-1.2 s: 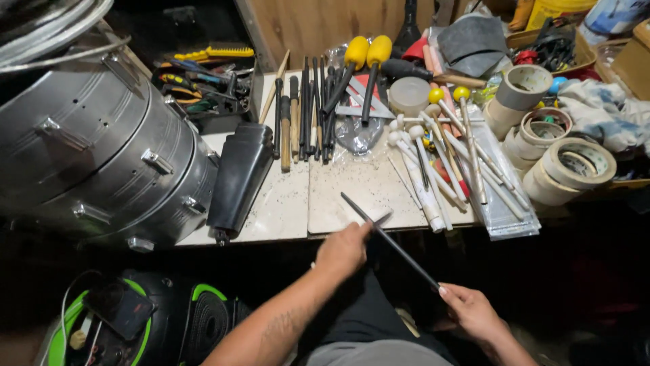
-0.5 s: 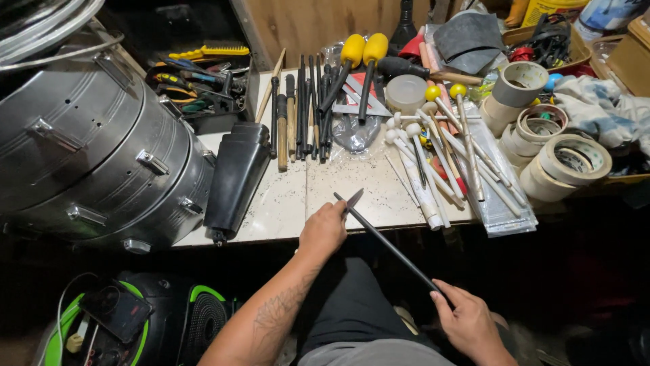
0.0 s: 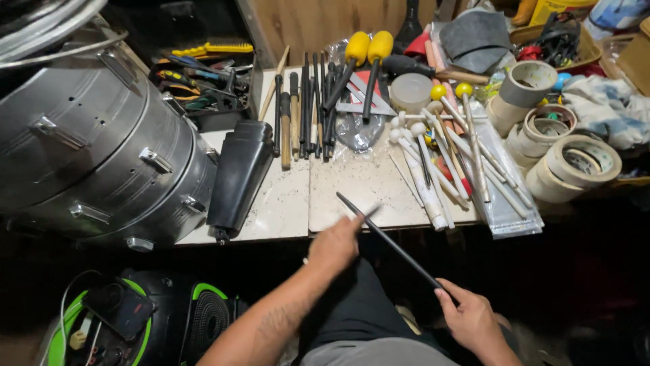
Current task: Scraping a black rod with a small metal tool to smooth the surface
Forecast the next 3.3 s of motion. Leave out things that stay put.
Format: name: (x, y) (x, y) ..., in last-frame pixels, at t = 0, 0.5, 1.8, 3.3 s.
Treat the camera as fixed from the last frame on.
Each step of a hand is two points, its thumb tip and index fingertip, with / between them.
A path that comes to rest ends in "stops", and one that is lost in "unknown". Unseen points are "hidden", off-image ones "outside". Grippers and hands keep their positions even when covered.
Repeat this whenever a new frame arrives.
small metal scraping blade: (371, 213) (387, 227) (362, 202) (371, 207)
left hand: (350, 235)/(360, 215) (359, 247)/(381, 216) (352, 228)/(361, 210) (354, 233)/(366, 221)

